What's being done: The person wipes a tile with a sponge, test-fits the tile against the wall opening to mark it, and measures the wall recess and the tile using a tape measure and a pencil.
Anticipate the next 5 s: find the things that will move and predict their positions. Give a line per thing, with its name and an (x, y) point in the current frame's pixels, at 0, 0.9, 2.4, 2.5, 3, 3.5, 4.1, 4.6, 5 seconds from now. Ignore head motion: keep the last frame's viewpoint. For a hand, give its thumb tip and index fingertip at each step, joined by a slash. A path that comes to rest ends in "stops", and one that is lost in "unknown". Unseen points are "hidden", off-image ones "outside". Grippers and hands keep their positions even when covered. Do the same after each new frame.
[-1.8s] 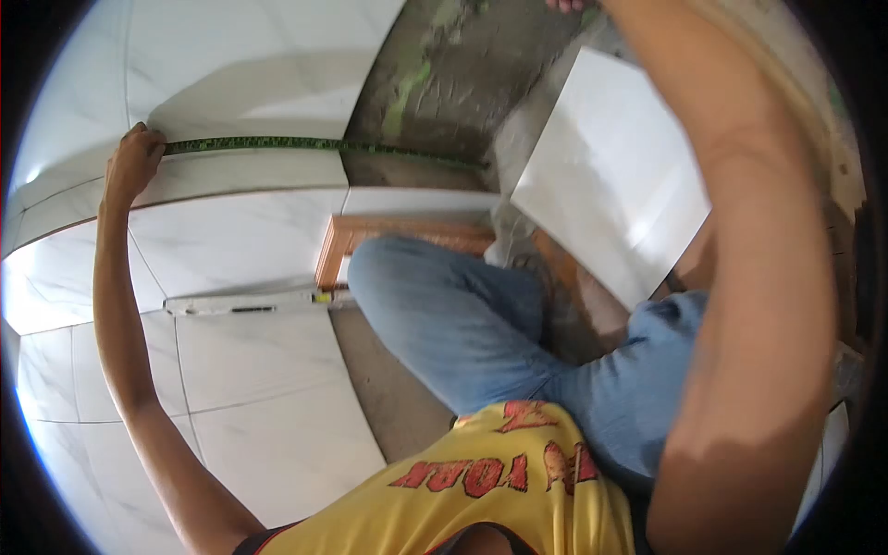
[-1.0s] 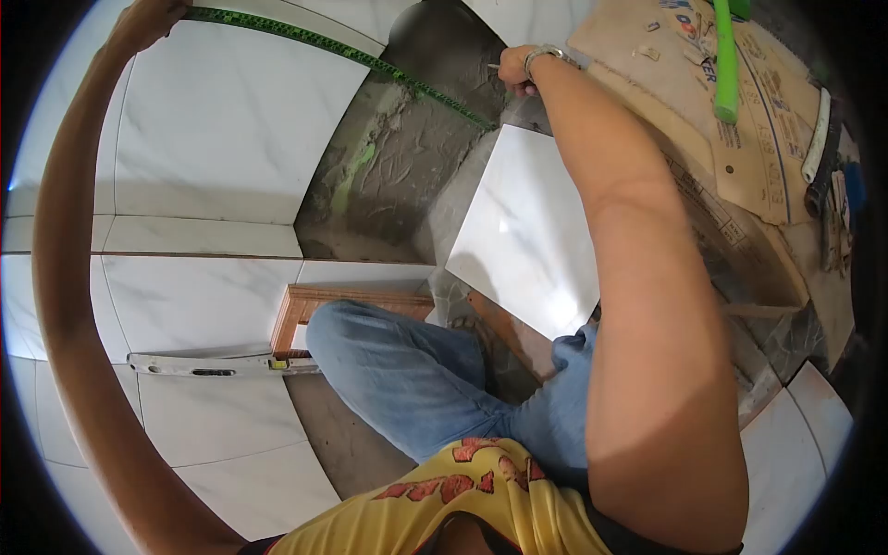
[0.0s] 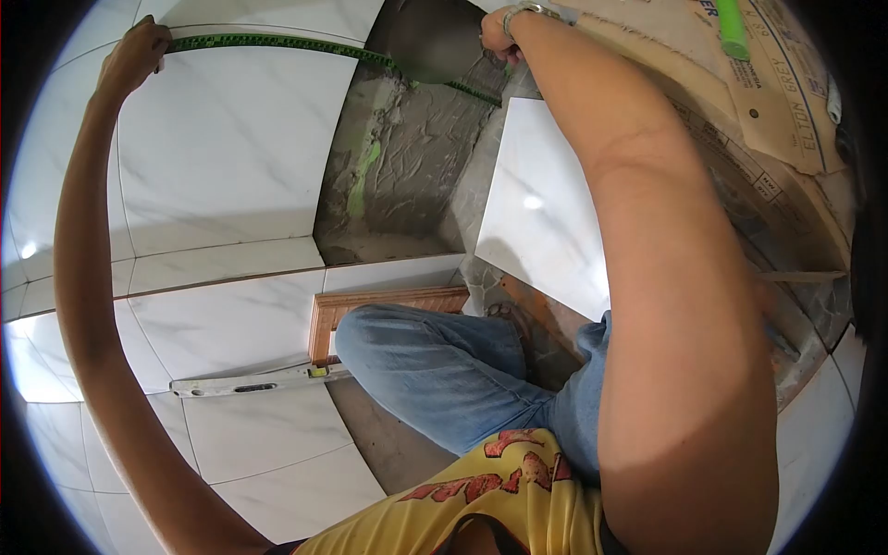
green tape measure: (312, 44) (330, 46) (325, 42) (358, 54) (390, 85) (429, 127) (565, 186) (559, 182) (557, 199)
blue pencil: (479, 40) (483, 41) hidden (439, 47) (485, 86) (534, 135) (687, 209) (680, 202) (673, 199)
left hand: (160, 42)/(163, 43) (161, 52)/(155, 53) (175, 51)/(170, 39) (171, 62)/(167, 51) unknown
right hand: (488, 45)/(506, 53) (504, 57)/(511, 61) (475, 57)/(485, 61) (462, 67)/(477, 67) unknown

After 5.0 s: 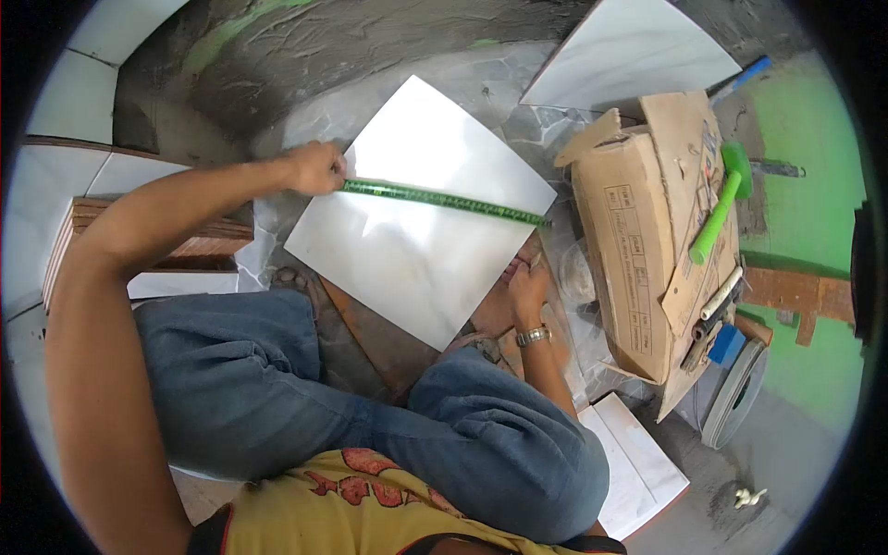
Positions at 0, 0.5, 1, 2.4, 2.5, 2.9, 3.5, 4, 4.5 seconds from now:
green tape measure: (437, 198) (472, 134) (478, 155) (488, 147) (489, 148) (488, 144) (486, 141) (487, 141) (491, 148)
blue pencil: (534, 261) (543, 246) (567, 245) (569, 229) (572, 232) (572, 228) (576, 224) (572, 235) (575, 258)
left hand: (338, 182)/(337, 179) (397, 120)/(394, 118) (399, 104)/(400, 105) (415, 84)/(412, 84) (417, 83)/(415, 84) (416, 84)/(412, 82) (413, 82)/(422, 79) (412, 79)/(420, 79) (417, 81)/(412, 80)
right hand: (522, 259)/(514, 250) (531, 242)/(522, 232) (552, 239)/(545, 239) (550, 229)/(560, 223) (552, 228)/(559, 223) (561, 218)/(562, 216) (560, 217)/(556, 220) (563, 227)/(567, 219) (568, 248)/(561, 238)

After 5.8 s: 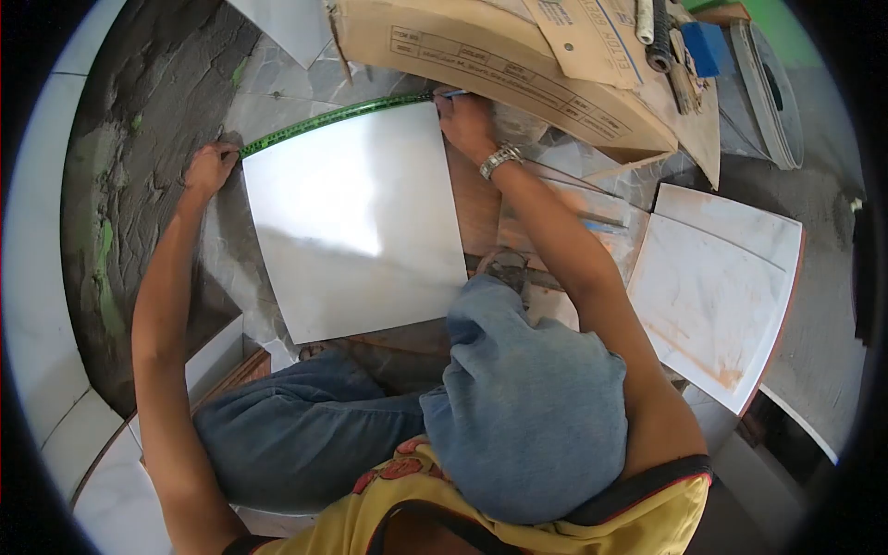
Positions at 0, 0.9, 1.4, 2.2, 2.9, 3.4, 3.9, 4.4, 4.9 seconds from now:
green tape measure: (333, 117) (328, 119) (325, 126) (252, 185) (84, 104) (125, 81) (130, 84) stops
blue pencil: (452, 94) (453, 93) (475, 140) (427, 194) (370, 222) (385, 324) (387, 320) stops
left hand: (232, 154)/(232, 147) (231, 155)/(234, 149) (232, 175)/(236, 168) (139, 197)/(143, 188) unknown
right hand: (438, 101)/(440, 97) (441, 105)/(441, 101) (462, 135)/(460, 130) (396, 191)/(393, 186) (337, 221)/(325, 231) (362, 334)/(369, 349) (364, 330)/(371, 345) stops

